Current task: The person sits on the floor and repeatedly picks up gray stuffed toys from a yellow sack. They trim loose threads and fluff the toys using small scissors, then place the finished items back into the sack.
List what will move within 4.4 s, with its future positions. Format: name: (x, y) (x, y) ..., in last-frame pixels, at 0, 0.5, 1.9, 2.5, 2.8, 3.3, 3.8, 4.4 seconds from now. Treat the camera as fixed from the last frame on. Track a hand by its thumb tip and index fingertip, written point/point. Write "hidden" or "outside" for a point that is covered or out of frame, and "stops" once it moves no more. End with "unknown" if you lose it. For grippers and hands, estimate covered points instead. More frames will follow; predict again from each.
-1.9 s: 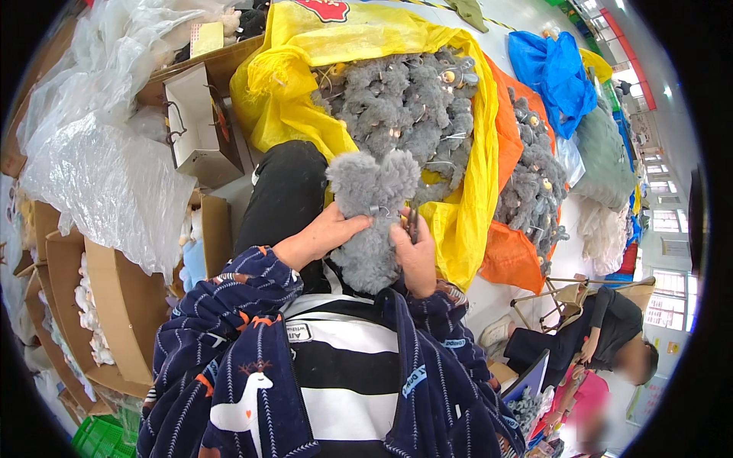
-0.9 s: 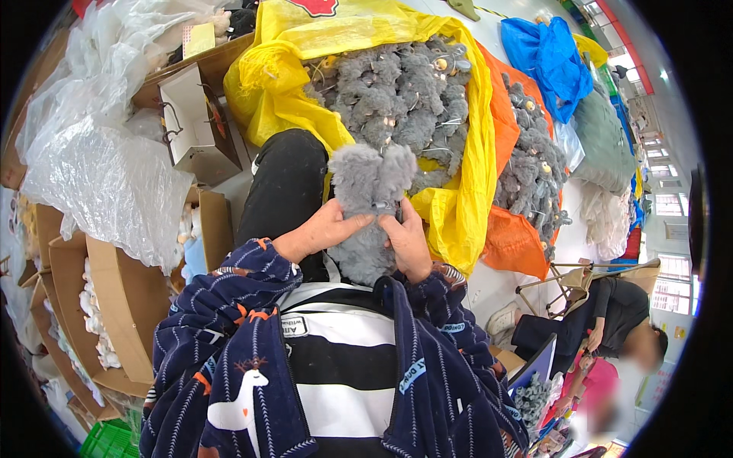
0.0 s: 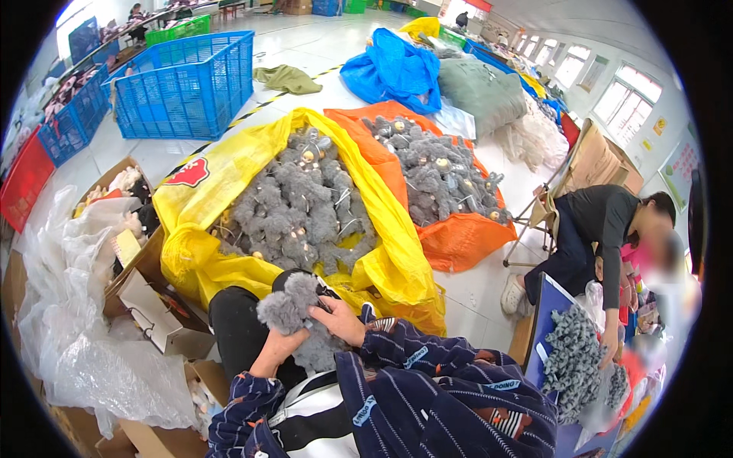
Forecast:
small thread scissors: (325, 305) (319, 308) hidden (317, 326) (318, 326) (325, 325) (335, 326) (329, 322)
left hand: (307, 329)/(303, 305) (305, 336)/(301, 312) (301, 328)/(296, 311) (303, 330)/(297, 321) (305, 328)/(298, 325) (301, 323)/(298, 323) (299, 319)/(301, 313) (297, 320)/(297, 315)
right hand: (310, 309)/(306, 302) (304, 313)/(302, 305) (336, 310)/(334, 306) (322, 332)/(325, 326) (327, 332)/(326, 327) (316, 329)/(322, 324) (323, 333)/(324, 325) (329, 326)/(331, 320)

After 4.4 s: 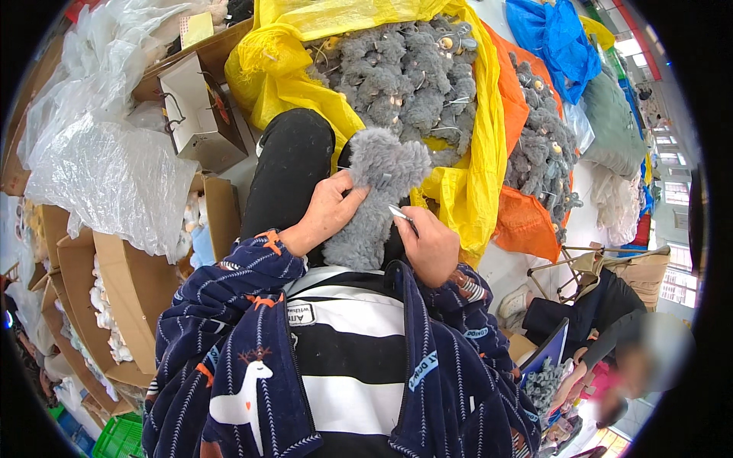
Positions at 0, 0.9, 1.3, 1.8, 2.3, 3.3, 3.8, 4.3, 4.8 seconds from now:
small thread scissors: (402, 216) (407, 223) (398, 217) (401, 217) (405, 217) (390, 199) (388, 196) (418, 209) (395, 208)
left hand: (366, 190)/(367, 184) (371, 203)/(368, 186) (368, 204)/(364, 191) (371, 198)/(361, 195) (367, 184)/(371, 180) (367, 185)/(371, 175) (369, 196)/(376, 187) (364, 185)/(369, 175) (363, 210)/(370, 195)
right hand: (399, 221)/(406, 216) (395, 222)/(401, 215) (388, 217)/(394, 211) (384, 213)/(385, 209) (387, 212)/(390, 205) (393, 209)/(400, 204) (386, 220)/(397, 215) (395, 211)/(402, 202) (379, 210)/(386, 203)

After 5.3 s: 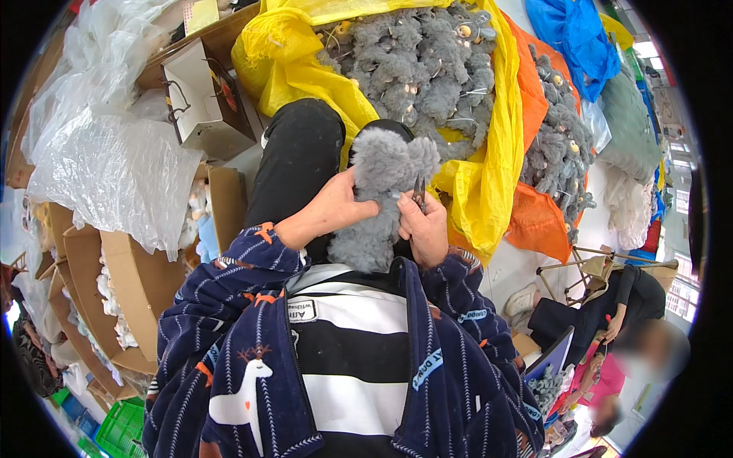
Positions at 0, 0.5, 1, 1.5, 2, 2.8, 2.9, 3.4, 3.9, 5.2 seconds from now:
gray plush bunny doll: (377, 200) (376, 204) (375, 197) (372, 196) (365, 192) (375, 193) (376, 193) (378, 182) (375, 193) (382, 190)
small thread scissors: (419, 192) (412, 198) (406, 204) (399, 210) (381, 209) (386, 203) (385, 204) (388, 201) (391, 198) (412, 188)
left hand: (378, 207)/(387, 182) (382, 190)/(381, 173) (372, 195)/(368, 176) (362, 196)/(350, 186) (348, 186)/(345, 183) (367, 196)/(362, 199) (368, 196)/(363, 198) (369, 197)/(366, 195) (356, 205)/(358, 196) (365, 222)/(361, 214)
right hand: (402, 197)/(401, 201) (397, 201)/(388, 198) (393, 195)/(384, 191) (394, 216)/(394, 205) (380, 218)/(383, 204) (386, 213)/(393, 204) (386, 213)/(394, 206) (385, 206)/(384, 205) (379, 201)/(390, 193) (395, 186)/(398, 190)

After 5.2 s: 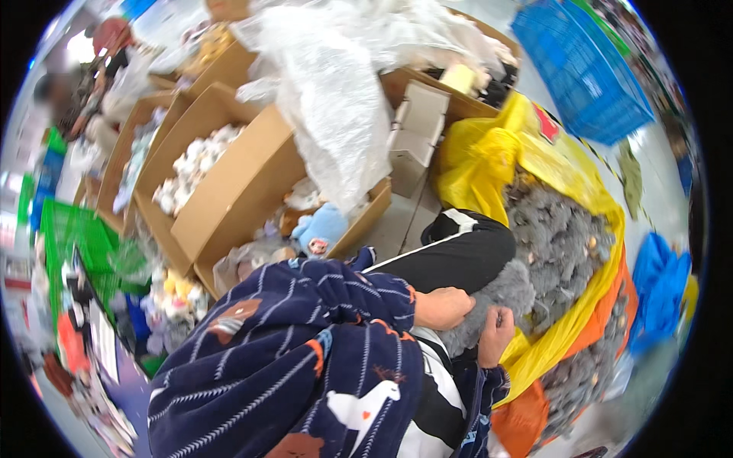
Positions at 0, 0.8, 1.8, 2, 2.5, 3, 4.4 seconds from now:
gray plush bunny doll: (486, 306) (486, 300) (523, 317) (526, 333) (499, 233) hidden hidden
small thread scissors: (500, 318) (488, 341) (487, 363) (493, 349) (507, 310) hidden hidden
yellow sack of plush toys: (544, 240) (544, 240) (544, 240) (544, 240) (544, 240) (544, 240) (523, 238)
left hand: (459, 317)/(459, 309) (470, 320)/(483, 294) (468, 302)/(481, 284) (470, 301)/(477, 296) (461, 277)/(478, 245) (183, 122)/(196, 104) (490, 255)/(503, 256)
right hand: (492, 309)/(491, 313) (482, 334)/(478, 333) (526, 342)/(519, 331) (526, 351)/(526, 343) (494, 310)/(493, 297) (502, 317)/(498, 314) (532, 343)/(531, 350)

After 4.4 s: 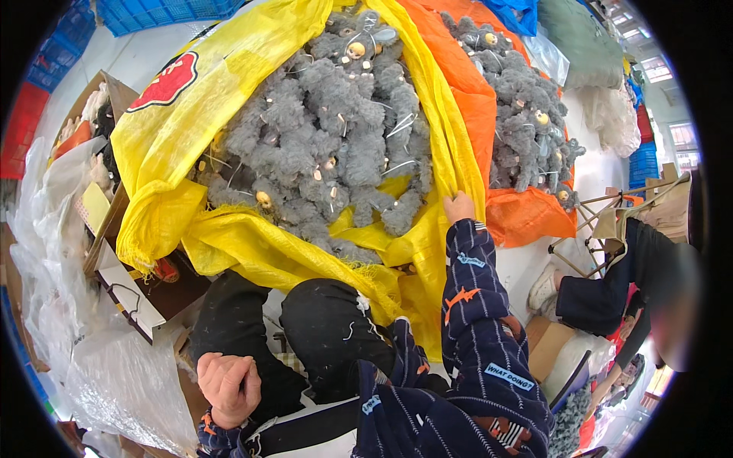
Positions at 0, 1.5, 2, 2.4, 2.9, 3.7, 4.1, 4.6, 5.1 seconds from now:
small thread scissors: hidden hidden hidden hidden (418, 294) (396, 299) (432, 258) (443, 259) (453, 261)
yellow sack of plush toys: (309, 155) (312, 184) (322, 178) (311, 170) (293, 167) (304, 158) (314, 165) (304, 162) (304, 162)
orange sack of plush toys: (515, 126) (515, 126) (515, 126) (515, 126) (515, 126) (515, 126) (515, 126) (518, 146) (509, 148)
left hand: (249, 362)/(249, 360) (214, 365)/(210, 365) (227, 360)/(226, 359) (239, 359)/(238, 358) (237, 356)/(236, 355) (236, 359)/(235, 357) (235, 354)/(235, 350) (235, 350)/(235, 345) (253, 344)/(255, 339)
right hand: (448, 197)/(455, 198) (433, 352)/(443, 348) (442, 299)/(459, 293) (468, 218)/(476, 214) (405, 299)/(409, 295) (384, 300)/(393, 301) (421, 251)/(418, 255) (452, 176)/(454, 180) (427, 215)/(431, 214)

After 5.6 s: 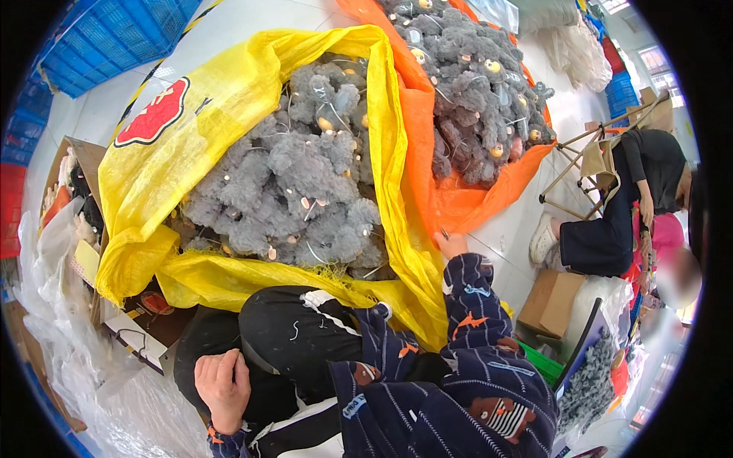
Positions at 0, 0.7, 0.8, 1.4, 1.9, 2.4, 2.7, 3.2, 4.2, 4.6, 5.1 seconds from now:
small thread scissors: (444, 235) hidden hidden hidden (375, 223) (381, 298) (339, 378) (298, 367) (281, 350) (273, 346) (282, 345)
orange sack of plush toys: (467, 109) (442, 99) (443, 94) (451, 97) stops
gray plush bunny doll: hidden hidden hidden (346, 228) (351, 230) (297, 256) (258, 390) (258, 401) (273, 382) stops
left hand: (238, 358)/(236, 354) (242, 360)/(239, 354) (242, 360)/(240, 354) (246, 364)/(243, 361) outside outside (251, 424)/(233, 405) (253, 401)/(240, 372) (217, 356)/(218, 346) stops
right hand: (439, 227)/(445, 233) (349, 154)/(346, 139) (361, 143)/(362, 133) (375, 225)/(370, 210) (373, 229)/(380, 219) (364, 258)/(357, 263) (307, 361)/(309, 369) (279, 378)/(277, 366) (264, 362)/(268, 351) (257, 357)/(262, 348) (286, 352)/(270, 337)

